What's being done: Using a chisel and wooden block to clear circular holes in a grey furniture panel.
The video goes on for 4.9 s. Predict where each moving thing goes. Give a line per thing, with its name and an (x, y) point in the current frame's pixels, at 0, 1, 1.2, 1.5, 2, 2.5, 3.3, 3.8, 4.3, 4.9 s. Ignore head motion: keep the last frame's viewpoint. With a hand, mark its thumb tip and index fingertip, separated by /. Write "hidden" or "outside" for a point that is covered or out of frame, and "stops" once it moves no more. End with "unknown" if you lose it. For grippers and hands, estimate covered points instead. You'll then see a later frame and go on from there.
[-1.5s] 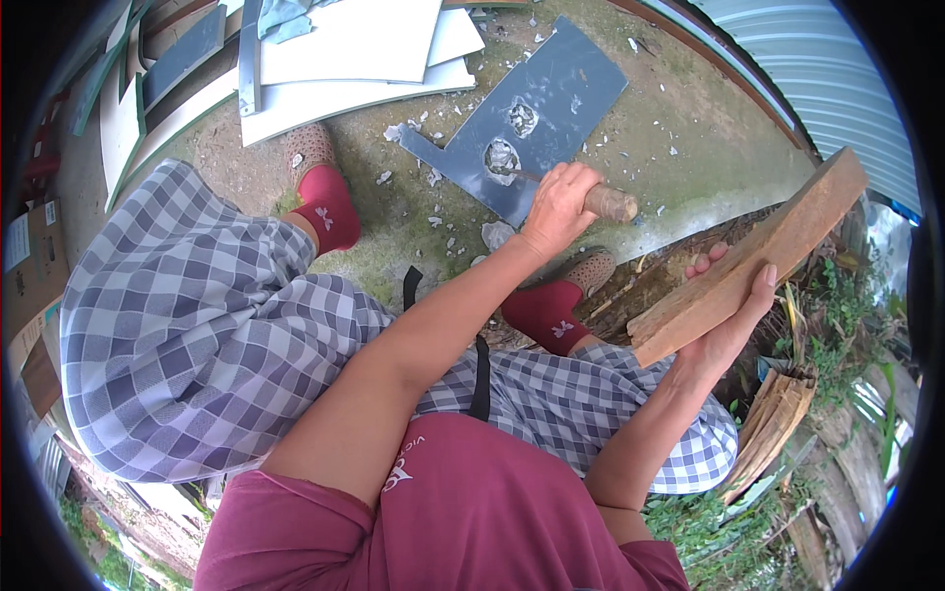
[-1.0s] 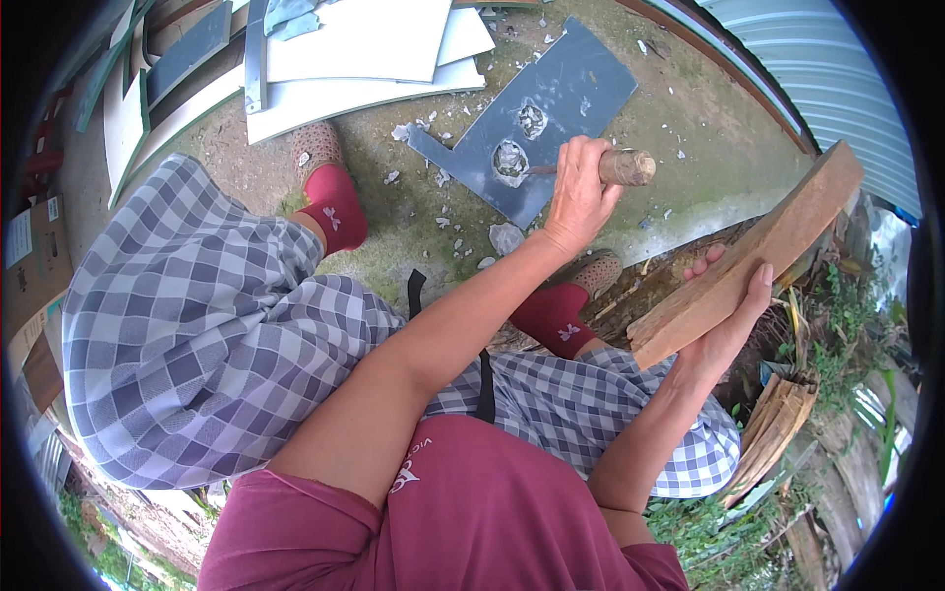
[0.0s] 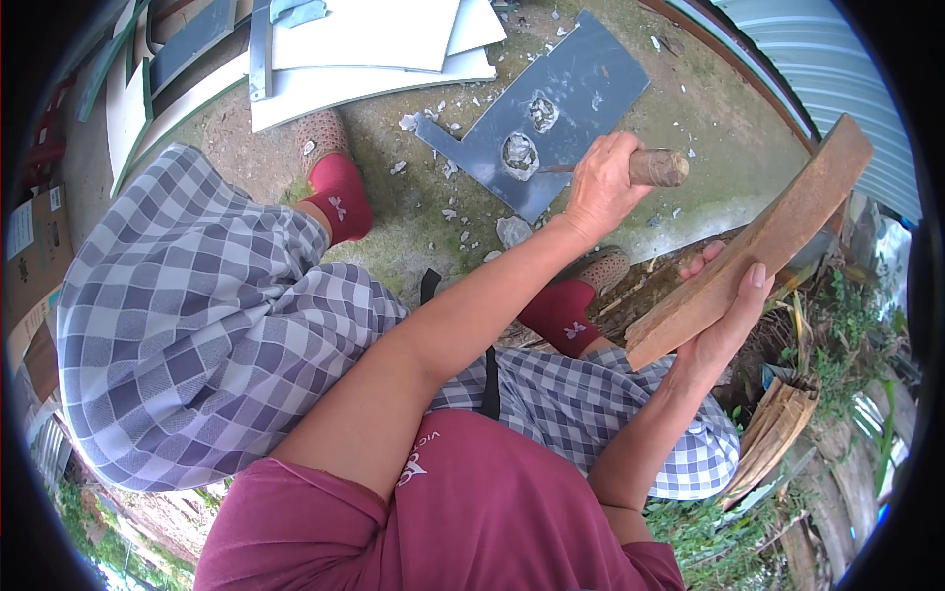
wooden-handled chisel: (617, 167) (613, 170) (611, 176) (613, 164) (614, 169) (603, 169) (595, 223) (603, 168) (635, 194) (618, 182)
long wooden block: (760, 254) (790, 281) (686, 220) (761, 248) (682, 211) (671, 231) (811, 277) (807, 280) (805, 273) (799, 268)
left hand: (648, 177)/(635, 148) (641, 182)/(634, 156) (639, 182)/(633, 158) (641, 172)/(633, 148) (639, 179)/(633, 156) (632, 172)/(624, 148) (615, 245)/(625, 234) (624, 189)/(635, 172) (656, 209)/(666, 184) (638, 196)/(644, 166)
right hand: (763, 264)/(750, 237) (797, 302)/(783, 260) (683, 239)/(684, 229) (750, 258)/(747, 240) (660, 225)/(694, 217) (668, 238)/(668, 236) (816, 297)/(801, 261) (810, 297)/(797, 263) (800, 286)/(796, 260) (794, 282)/(791, 255)

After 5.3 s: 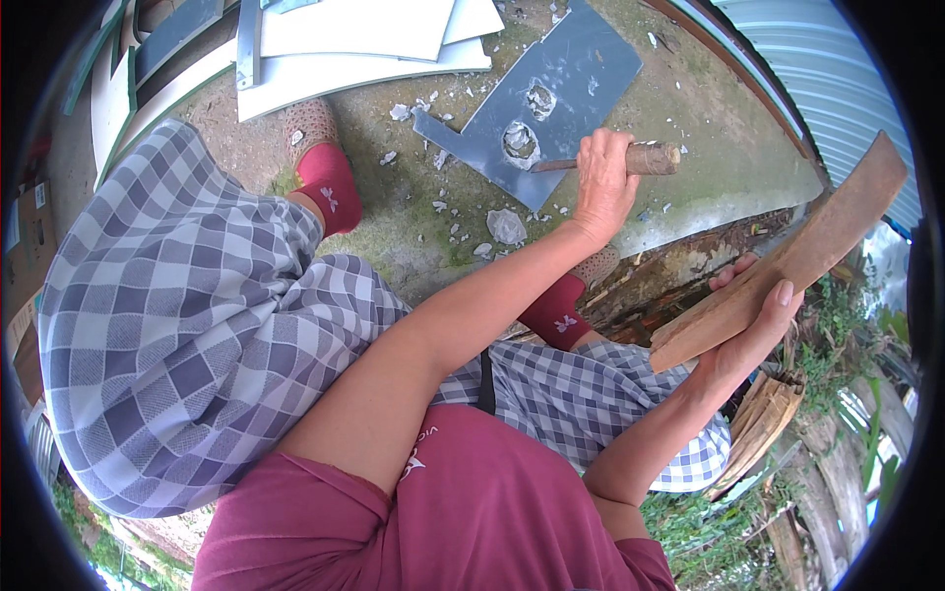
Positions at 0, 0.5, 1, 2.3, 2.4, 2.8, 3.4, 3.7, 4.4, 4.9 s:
wooden-handled chisel: (610, 160) (608, 161) (600, 164) (543, 76) (521, 69) (527, 78) (491, 56) (483, 65) (484, 73) (541, 92)
long wooden block: (790, 266) (731, 251) (661, 228) (753, 268) (752, 264) (740, 252) (730, 248) (724, 243) (740, 199) (804, 91)
grey panel with two holes: (548, 103) (548, 103) (548, 103) (548, 103) (548, 103) (548, 103) (548, 103) (548, 103) (548, 103) (576, 80)
left hand: (629, 170)/(630, 138) (627, 171)/(629, 141) (619, 180)/(620, 150) (580, 62)/(560, 52) (561, 49)/(541, 45) (564, 63)/(540, 52) (522, 24)/(490, 19) (509, 45)/(469, 36) (506, 56)/(453, 48) (573, 80)/(542, 72)
right hand: (786, 281)/(777, 256) (721, 260)/(721, 252) (666, 255)/(688, 239) (761, 282)/(739, 259) (759, 277)/(735, 255) (742, 264)/(722, 248) (732, 261)/(716, 244) (722, 256)/(710, 241) (740, 203)/(736, 194) unknown

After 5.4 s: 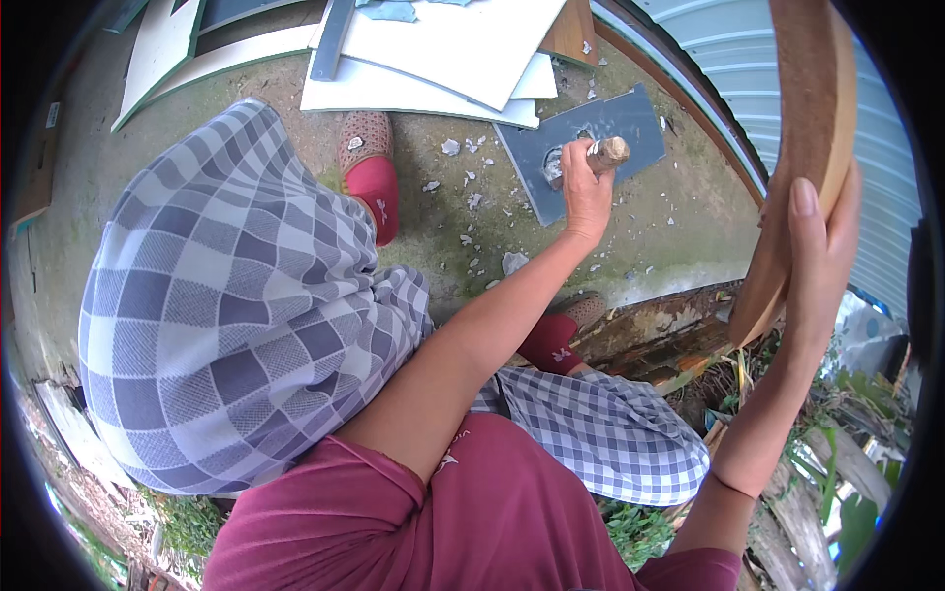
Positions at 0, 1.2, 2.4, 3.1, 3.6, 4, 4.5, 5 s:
wooden-handled chisel: (588, 161) (606, 180) (598, 175) (597, 183) (603, 238) (638, 196) (625, 199) (616, 168)
long wooden block: (805, 160) (761, 270) (774, 181) (680, 210) (755, 279) (756, 283) (748, 282) (737, 286)
left hand: (609, 167)/(591, 145) (623, 195)/(619, 164) (611, 184)/(603, 157) (608, 195)/(604, 171) (617, 259)/(625, 248) (650, 212)/(662, 190) (644, 217)/(645, 190) (645, 183)/(625, 153)
right hand: (784, 173)/(804, 138) (748, 297)/(759, 277) (726, 220)/(765, 185) (659, 257)/(689, 227) (739, 308)/(747, 288) (746, 308)/(746, 288) (738, 303)/(737, 287) (731, 307)/(728, 293)

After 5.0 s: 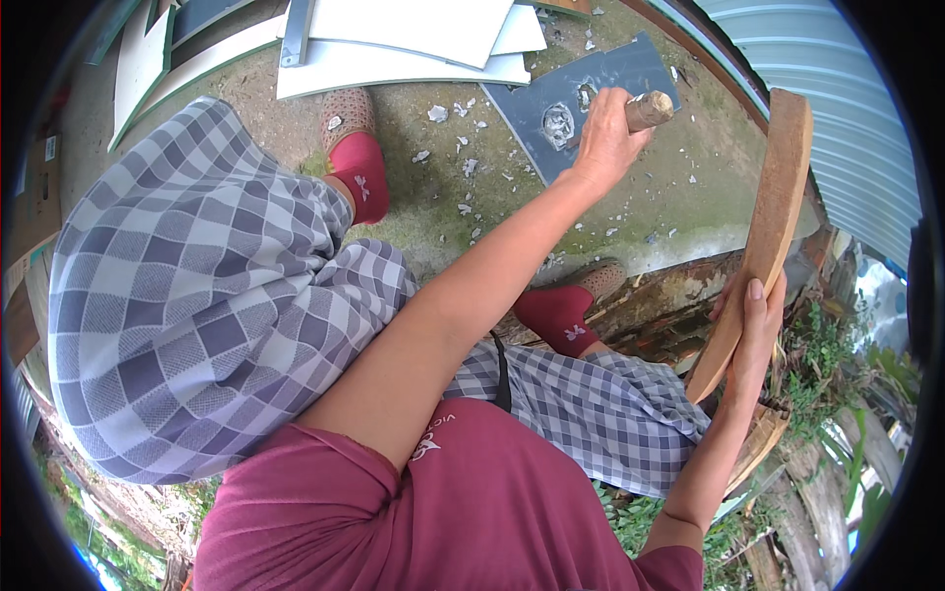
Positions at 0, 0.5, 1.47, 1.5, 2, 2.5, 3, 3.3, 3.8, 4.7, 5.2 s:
wooden-handled chisel: (620, 121) (634, 181) (639, 167) (639, 168) (640, 170) (643, 160) (634, 165) (637, 158) (639, 164) (643, 162) (635, 159)
long wooden block: (765, 248) (765, 247) (768, 249) (768, 249) (764, 246) (692, 229) (682, 225) (805, 309) (733, 243) (709, 266) (703, 256)
left hand: (654, 136)/(627, 103) (661, 205)/(663, 180) (671, 189)/(666, 163) (671, 189)/(666, 163) (669, 190)/(667, 165) (679, 179)/(667, 155) (668, 182)/(662, 161) (671, 175)/(664, 151) (672, 183)/(661, 158) (664, 181)/(672, 161) (665, 173)/(662, 148)
right hand: (759, 273)/(756, 256) (757, 272)/(751, 257) (761, 271)/(755, 257) (760, 270)/(755, 257) (757, 270)/(752, 257) (680, 238)/(702, 233) (666, 247)/(686, 238) (816, 319)/(808, 289) (714, 249)/(730, 253) (724, 265)/(701, 257) (717, 259)/(691, 252)

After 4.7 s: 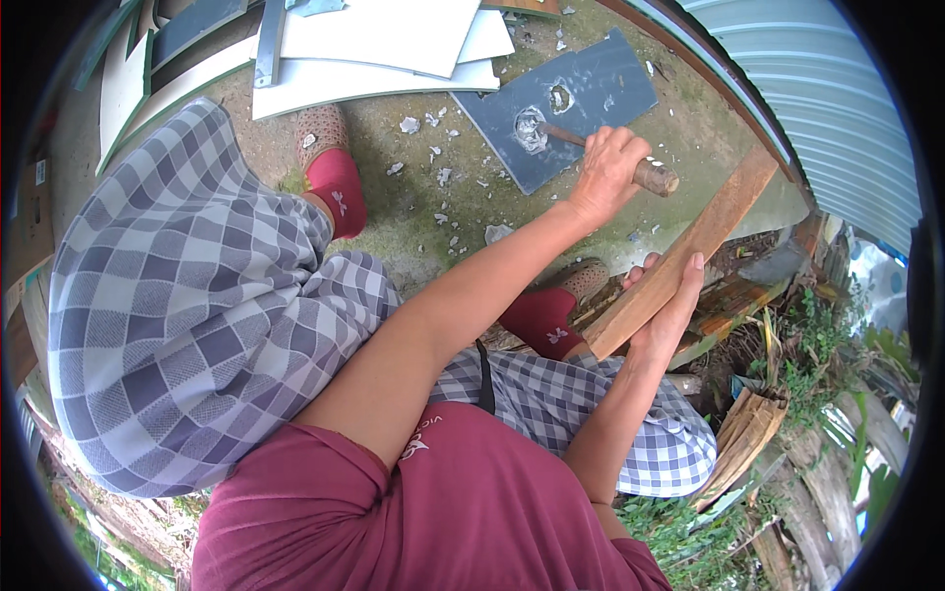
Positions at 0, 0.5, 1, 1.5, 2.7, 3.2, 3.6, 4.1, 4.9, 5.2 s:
wooden-handled chisel: (614, 160) (606, 157) (614, 143) (612, 158) (600, 135) (607, 144) (600, 140) (604, 162) (616, 166) (611, 168)
long wooden block: (685, 257) (678, 248) (675, 248) (668, 252) (710, 245) (668, 204) (779, 254) (686, 228) (697, 236) (690, 230)
left hand: (637, 177)/(643, 156) (637, 168)/(632, 145) (639, 162)/(646, 141) (640, 174)/(641, 149) (628, 148)/(623, 123) (633, 156)/(629, 133) (628, 154)/(626, 130) (629, 176)/(630, 157) (639, 181)/(643, 163) (642, 183)/(638, 163)
right hand: (699, 255)/(677, 249) (692, 249)/(666, 245) (689, 249)/(661, 246) (685, 248)/(659, 245) (708, 252)/(702, 237) (685, 225)/(705, 226) (780, 252)/(780, 235) (686, 229)/(679, 229) (705, 238)/(690, 236) (695, 233)/(681, 232)

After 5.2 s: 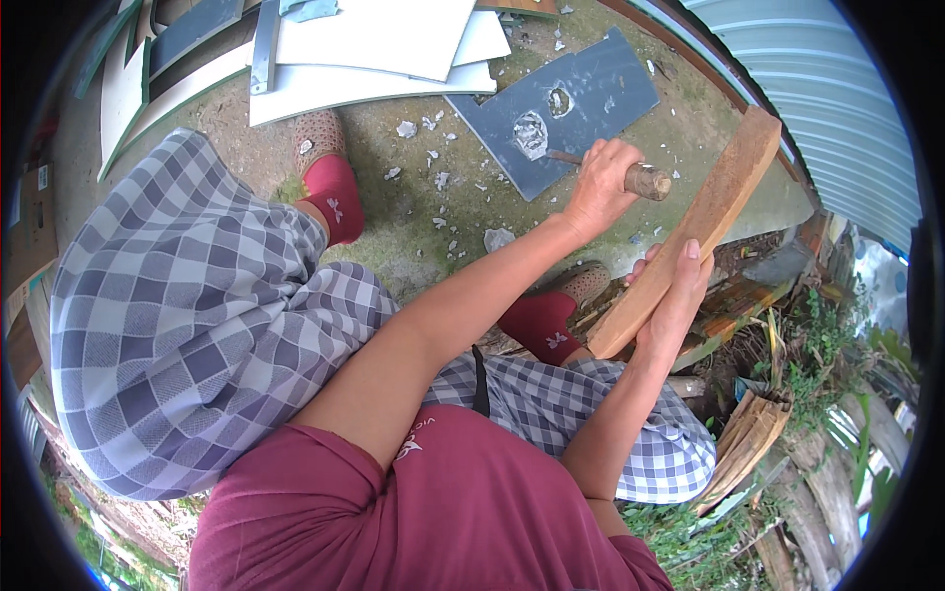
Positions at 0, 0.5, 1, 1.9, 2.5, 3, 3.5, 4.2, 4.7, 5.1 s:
long wooden block: (691, 236) (687, 234) (686, 235) (714, 249) (734, 264) (729, 259) (669, 226) (769, 299) (775, 305) (803, 349)
right hand: (696, 240)/(683, 238) (689, 237)/(678, 235) (689, 237)/(679, 236) (718, 258)/(701, 243) (745, 275)/(729, 251) (739, 270)/(722, 248) (664, 245)/(670, 239) (772, 319)/(752, 275) (790, 325)/(759, 287) (822, 368)/(803, 319)

